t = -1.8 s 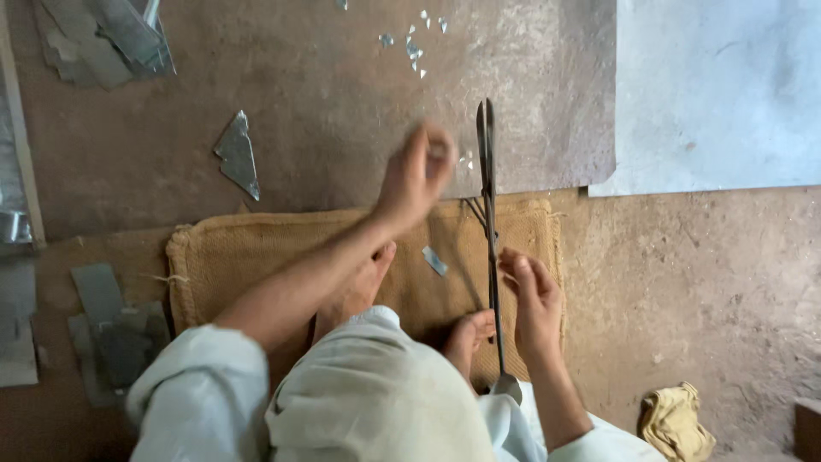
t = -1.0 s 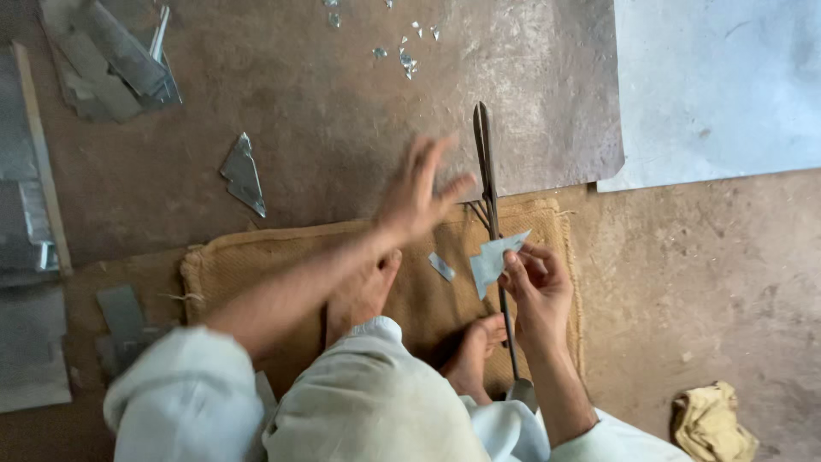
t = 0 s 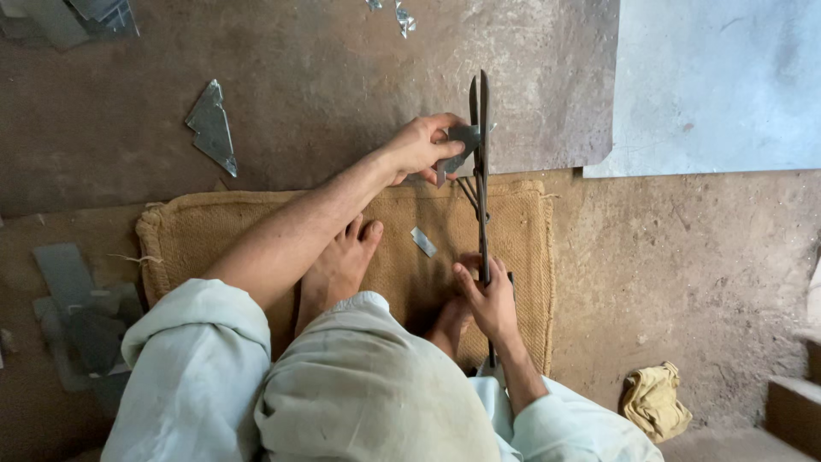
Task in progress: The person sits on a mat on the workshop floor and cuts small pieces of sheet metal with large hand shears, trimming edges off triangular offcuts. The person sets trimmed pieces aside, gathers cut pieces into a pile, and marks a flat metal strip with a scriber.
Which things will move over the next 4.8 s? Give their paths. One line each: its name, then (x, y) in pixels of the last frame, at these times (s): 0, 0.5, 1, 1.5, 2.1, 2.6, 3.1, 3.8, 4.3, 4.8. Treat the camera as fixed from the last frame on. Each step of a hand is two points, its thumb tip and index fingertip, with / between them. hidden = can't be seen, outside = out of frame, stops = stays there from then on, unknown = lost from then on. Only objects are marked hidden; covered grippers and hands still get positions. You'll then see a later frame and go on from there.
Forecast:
notched triangular metal piece: (459, 145) (459, 154) (443, 112) (405, 158) (402, 54) (345, 18) (203, 111) (206, 113) (245, 114) (152, 121)
dark triangular metal piece: (212, 127) (212, 127) (212, 127) (212, 127) (212, 127) (212, 127) (212, 127) (209, 121) (242, 119) (154, 130)
small rectangular metal piece: (423, 241) (423, 241) (423, 241) (423, 241) (423, 241) (423, 241) (416, 236) (381, 218) (376, 169) (384, 206)
left hand: (459, 147)/(466, 128) (461, 162)/(467, 143) (443, 122)/(448, 101) (407, 159)/(396, 148) (403, 46)/(390, 30) (343, 14)/(324, 8) (212, 168)/(220, 143) (231, 139)/(188, 107) (238, 127)/(225, 104) (151, 143)/(107, 113)
right hand: (459, 270)/(468, 260) (460, 262)/(466, 263) (471, 260)/(485, 245) (472, 217)/(502, 199) (461, 233)/(503, 207) (461, 231)/(497, 206) (422, 256)/(426, 242) (390, 226)/(391, 219) (384, 176)/(386, 167) (393, 212)/(393, 202)

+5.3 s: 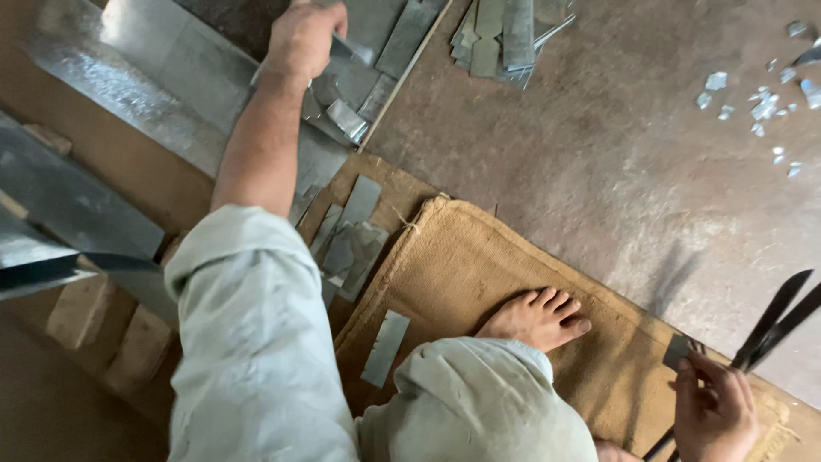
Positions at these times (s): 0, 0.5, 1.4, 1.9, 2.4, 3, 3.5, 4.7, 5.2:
large hand shears: (738, 366) (738, 366) (738, 366) (721, 389) (730, 379) (727, 382) (726, 382) (732, 378) (781, 389)
notched triangular metal piece: (349, 51) (351, 81) (347, 72) stops
dark triangular metal piece: (349, 53) (351, 82) (347, 73) stops
small rectangular metal piece: (676, 352) (646, 348) (346, 257) hidden hidden hidden hidden hidden hidden
olive-grey metal template strip: (488, 38) (488, 38) (488, 38) (488, 38) (488, 38) (488, 38) (488, 38) hidden (628, 171)
left hand: (335, 35)/(339, 27) (359, 34)/(364, 31) (349, 236)/(347, 222) (498, 76)/(493, 21) (503, 49)/(474, 10) (478, 50)/(436, 32) (475, 50)/(436, 37) (546, 48)/(495, 34) (592, 207)/(580, 189)
right hand: (684, 364)/(689, 361) (654, 355)/(660, 346) (655, 370)/(668, 371) (660, 404)/(727, 415) (660, 405)/(718, 415) (659, 406)/(708, 413) (658, 403)/(708, 412) (658, 403)/(707, 414) (635, 333)/(680, 317)

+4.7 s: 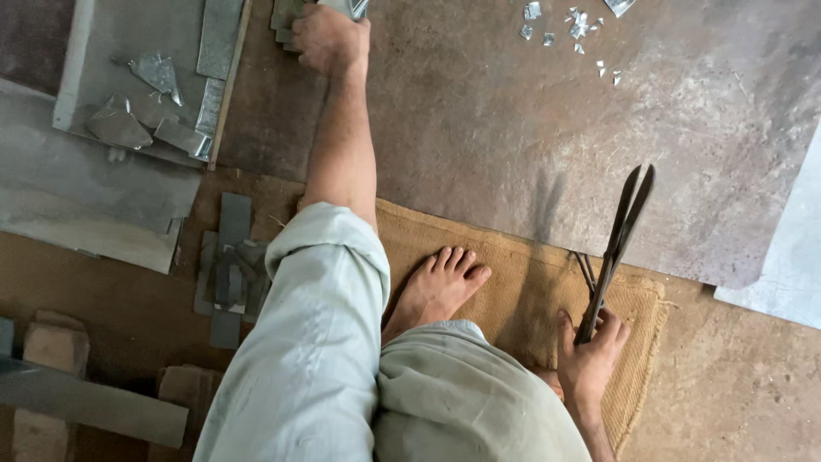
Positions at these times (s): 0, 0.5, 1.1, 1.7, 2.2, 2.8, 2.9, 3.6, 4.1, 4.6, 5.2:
olive-grey metal template strip: hidden (467, 117) (491, 263) (485, 275) (487, 270) (487, 267) (486, 268) (508, 240) (501, 192) stops
galvanized metal strip: hidden (463, 121) (480, 265) (475, 278) (477, 274) (477, 272) (476, 273) (501, 255) (492, 193) hidden hidden
galvanized metal strip: hidden (473, 121) (505, 261) (499, 269) (462, 248) (455, 173) stops
galvanized metal strip: hidden (472, 121) (503, 261) (497, 269) (462, 248) (455, 172) stops
thin black scriber: hidden (598, 393) (598, 393) (598, 393) (598, 393) (598, 393) (598, 393) (598, 393) (588, 398) (642, 423) (516, 230)
left hand: (365, 9)/(309, 5) (449, 159)/(436, 144) (490, 283)/(507, 240) (483, 279)/(495, 236) (442, 235)/(455, 204) (479, 264)/(496, 234) (476, 264)/(492, 237) (501, 254)/(496, 224) (493, 182)/(495, 155) (495, 179)/(506, 150) (494, 182)/(502, 149)
right hand: (562, 315)/(602, 310) (514, 265)/(548, 238) (465, 299)/(477, 268) (467, 310)/(467, 276) (471, 304)/(474, 276) (465, 309)/(476, 267) (462, 312)/(476, 269) (484, 275)/(523, 237) (576, 400)/(597, 402) (626, 348)/(619, 337) (506, 219)/(516, 219)

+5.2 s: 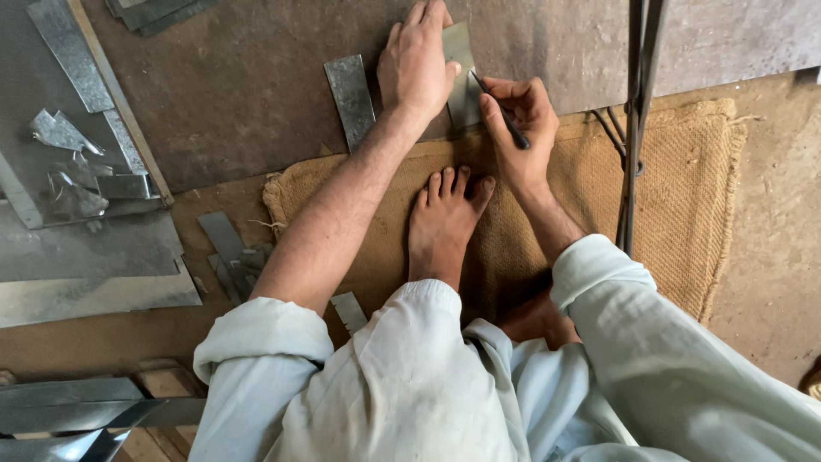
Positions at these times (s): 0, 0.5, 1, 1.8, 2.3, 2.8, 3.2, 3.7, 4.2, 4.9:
olive-grey metal template strip: (460, 74) (459, 76) (459, 74) (455, 60) (455, 65) outside (354, 101) (401, 118) (434, 163) (444, 154)
galvanized metal strip: hidden hidden hidden hidden hidden (452, 27) outside stops
galvanized metal strip: (350, 99) (350, 99) (350, 99) (350, 99) (350, 99) (350, 99) (350, 99) (389, 127) (412, 176) (423, 166)
galvanized metal strip: (350, 99) (350, 99) (350, 99) (350, 99) (350, 99) (350, 99) (370, 112) (390, 125) (422, 169) (412, 166)
thin black scriber: (502, 113) (495, 116) (511, 106) (470, 119) (456, 149) (530, 204) (523, 203) (426, 184) (466, 206) (476, 201)
left hand: (460, 57)/(449, 9) (462, 57)/(447, 11) (464, 55)/(446, 10) (460, 59)/(440, 27) (459, 57)/(442, 11) outside (359, 89)/(332, 40) (414, 121)/(387, 89) (441, 177)/(434, 103) (411, 153)/(407, 103)
right hand: (489, 100)/(501, 95) (479, 93)/(489, 88) (486, 92)/(493, 87) (451, 105)/(460, 95) (444, 127)/(453, 118) (518, 170)/(502, 159) (505, 168)/(490, 155) (404, 177)/(416, 127) (442, 206)/(425, 173) (447, 199)/(438, 174)

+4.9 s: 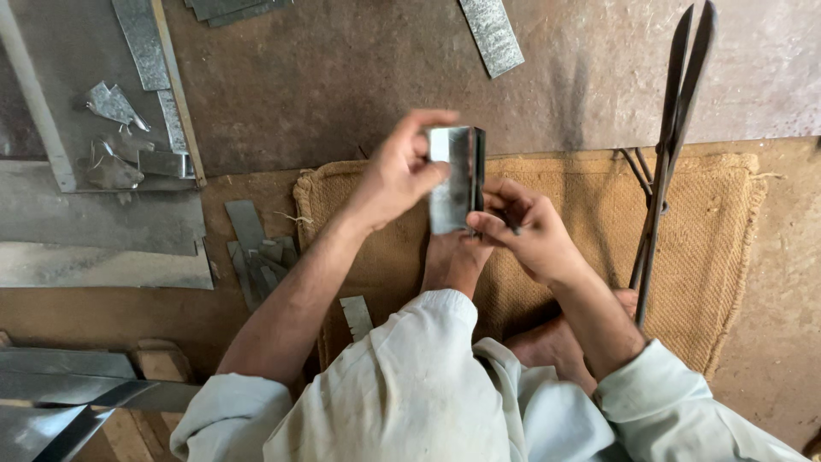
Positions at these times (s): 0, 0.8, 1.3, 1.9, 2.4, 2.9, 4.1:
olive-grey metal template strip: (477, 173) (486, 173) (499, 136) (482, 118) (481, 118) (480, 117) (481, 107)
galvanized metal strip: (475, 176) (477, 175) (503, 150) (483, 120) hidden hidden hidden
galvanized metal strip: (448, 180) (388, 131) stops
thin black scriber: (507, 221) (517, 226) (522, 188) (538, 176) (517, 150) (522, 151) (483, 174)
left hand: (445, 168)/(448, 121) (477, 181)/(486, 121) (508, 147)/(488, 107) (485, 107)/(470, 67) (487, 105)/(468, 56) stops
right hand: (476, 216)/(468, 191) (482, 224)/(473, 188) (499, 186)/(526, 136) (521, 150)/(525, 136) (504, 131)/(515, 129) (500, 130)/(510, 128) (471, 160)/(479, 151)

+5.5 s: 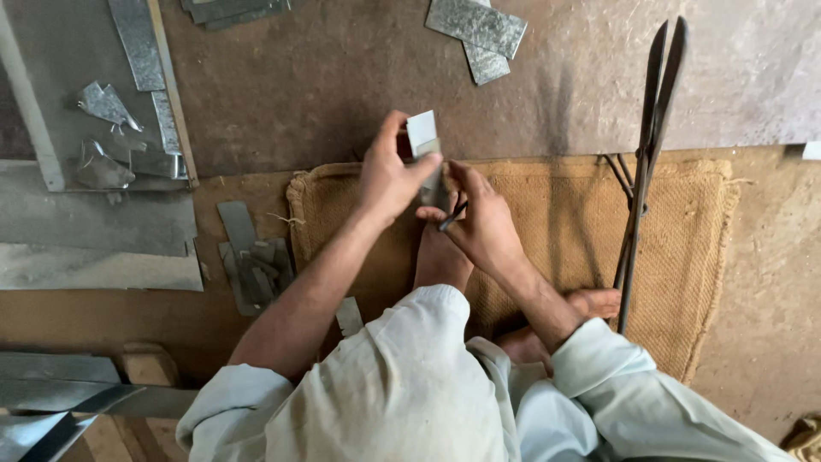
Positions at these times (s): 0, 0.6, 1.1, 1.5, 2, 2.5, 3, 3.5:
olive-grey metal template strip: (430, 169) (464, 174) (489, 136) (466, 135) (466, 132) (467, 132) (464, 124) (462, 123)
galvanized metal strip: (422, 136) (463, 174) (492, 141) (468, 136) hidden hidden hidden hidden
thin black scriber: (454, 214) (480, 222) (525, 178) (527, 187) (500, 170) (521, 152) (481, 176) (471, 182)
left hand: (437, 153)/(416, 117) (459, 174)/(471, 127) (487, 139)/(474, 111) (468, 127)/(452, 99) stops
right hand: (427, 210)/(451, 167) (466, 227)/(469, 178) (494, 178)/(523, 139) (511, 161)/(514, 146) (487, 151)/(498, 151) (498, 149)/(505, 140) (466, 162)/(474, 158) (462, 169)/(470, 160)

